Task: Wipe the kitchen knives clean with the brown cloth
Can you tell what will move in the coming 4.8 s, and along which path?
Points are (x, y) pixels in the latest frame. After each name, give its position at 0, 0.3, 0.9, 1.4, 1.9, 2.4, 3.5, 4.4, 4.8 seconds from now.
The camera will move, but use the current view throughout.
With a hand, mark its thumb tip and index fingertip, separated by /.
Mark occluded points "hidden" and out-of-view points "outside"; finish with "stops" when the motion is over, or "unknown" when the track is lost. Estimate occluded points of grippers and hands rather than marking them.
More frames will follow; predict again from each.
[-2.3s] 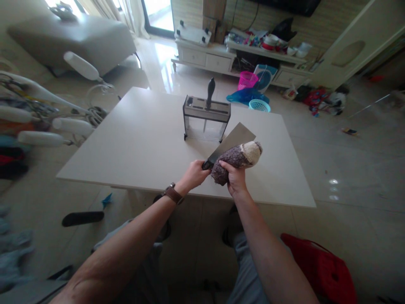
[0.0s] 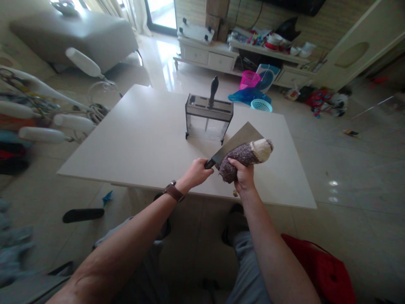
steel cleaver with black handle: (234, 143) (232, 145) (230, 154) (234, 151) (232, 157) (228, 157) (221, 151) (232, 147) (237, 146)
brown and cream cloth: (245, 157) (249, 156) (253, 157) (259, 155) (263, 156) (266, 155) (280, 160) (259, 156) (250, 160)
left hand: (211, 171)/(208, 172) (206, 168)/(202, 168) (208, 173)/(204, 174) (211, 173)/(206, 174) (207, 172)/(203, 172) (201, 170)/(197, 170) (197, 165)/(192, 166) (212, 162)/(208, 162) (220, 174)/(218, 169)
right hand: (228, 158)/(234, 155) (231, 158)/(239, 154) (238, 156)/(244, 153) (240, 154)/(250, 152) (248, 154)/(253, 153) (252, 153)/(261, 151) (269, 153)/(271, 151) (248, 153)/(249, 152) (236, 156)/(242, 154)

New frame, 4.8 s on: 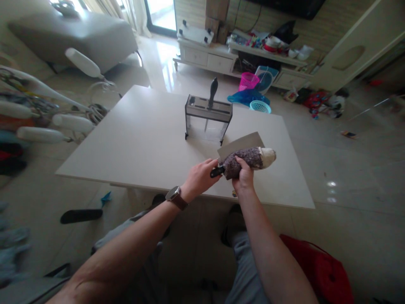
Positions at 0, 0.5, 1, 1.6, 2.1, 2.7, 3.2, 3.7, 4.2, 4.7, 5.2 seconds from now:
steel cleaver with black handle: (235, 147) (238, 143) (238, 145) (214, 156) (213, 157) (212, 158) (216, 156) (218, 156) (219, 157) (215, 157) (215, 158)
brown and cream cloth: (249, 160) (245, 158) (250, 159) (251, 156) (248, 157) (249, 158) (256, 156) (260, 157) (262, 157) (253, 157) (249, 157)
left hand: (219, 175)/(217, 169) (216, 177)/(217, 179) (209, 173)/(210, 177) (190, 165)/(187, 168) (185, 162)/(185, 167) (184, 163)/(184, 168) (187, 162)/(187, 167) (191, 163)/(191, 166) stops
right hand: (235, 156)/(241, 155) (229, 157)/(236, 155) (233, 158)/(241, 155) (238, 161)/(243, 155) (235, 164)/(240, 158) (236, 164)/(239, 158) (244, 158)/(248, 154) (248, 157)/(252, 154) (250, 156)/(253, 154) (241, 159)/(245, 154) (238, 161)/(242, 156)

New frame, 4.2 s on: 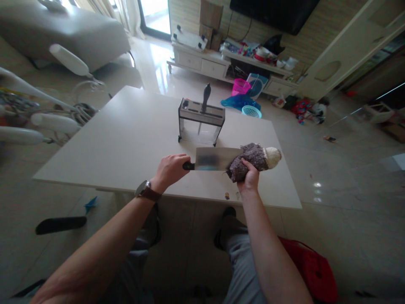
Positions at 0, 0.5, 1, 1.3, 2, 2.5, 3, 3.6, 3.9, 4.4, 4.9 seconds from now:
brown and cream cloth: (252, 160) (244, 160) stops
right hand: (241, 159)/(245, 157) (233, 162)/(237, 157) stops

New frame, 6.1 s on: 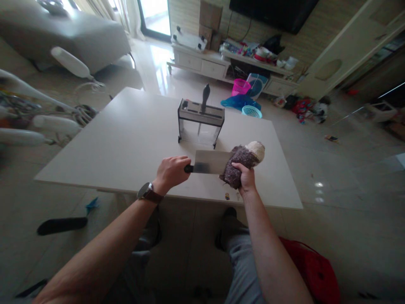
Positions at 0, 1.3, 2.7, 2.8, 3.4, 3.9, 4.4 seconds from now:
steel cleaver with black handle: (209, 162) (210, 163) (209, 163) (209, 163) (211, 161) (202, 157) (187, 162)
brown and cream cloth: (242, 161) (242, 161) (242, 162) (242, 162) (248, 159) (262, 163) (253, 161)
left hand: (186, 167)/(186, 170) (187, 168)/(187, 170) (187, 168)/(187, 171) (187, 167)/(187, 171) (187, 166)/(187, 169) (187, 168)/(184, 173) (183, 172)/(178, 176)
right hand: (233, 164)/(236, 160) (233, 164)/(236, 159) (233, 164)/(236, 160) (233, 164)/(236, 160) (236, 161)/(241, 157) (250, 159)/(261, 158) (242, 160)/(252, 156)

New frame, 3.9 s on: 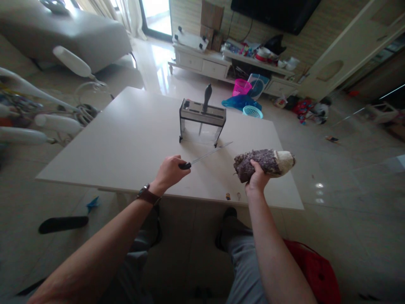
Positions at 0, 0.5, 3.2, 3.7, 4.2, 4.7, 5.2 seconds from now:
steel cleaver with black handle: (204, 157) (191, 162) hidden (180, 159) stops
brown and cream cloth: (263, 163) (254, 162) (203, 165) (202, 163) (213, 167) (202, 162) (206, 162)
left hand: (188, 168)/(185, 173) (184, 172)/(180, 176) (193, 163)/(199, 160) (197, 159)/(204, 158) (201, 166)/(201, 159) (196, 155)/(197, 155) (207, 166)/(200, 164)
right hand: (251, 160)/(262, 158) (244, 160)/(253, 156) (221, 164)/(223, 161) (201, 178)/(201, 164) (227, 162)/(224, 165) (201, 173)/(207, 162) (209, 170)/(212, 164)

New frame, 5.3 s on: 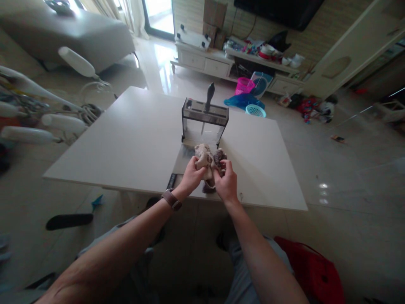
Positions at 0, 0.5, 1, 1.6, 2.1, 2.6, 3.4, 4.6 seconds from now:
brown and cream cloth: (209, 163) (216, 165) (215, 159) (213, 166) (211, 167) (207, 169) (205, 160) (212, 171)
left hand: (208, 167)/(201, 164) (212, 179)/(218, 164) (220, 177)/(220, 168) (208, 165)/(199, 163) (202, 155)/(197, 160) (202, 159)/(196, 161) (194, 154)/(200, 152) (201, 172)/(196, 163)
right hand: (215, 168)/(218, 163) (219, 164)/(222, 161) (217, 161)/(225, 162) (219, 165)/(225, 163) (220, 168)/(222, 160) (212, 170)/(209, 164) (225, 163)/(217, 162) (223, 177)/(228, 172)

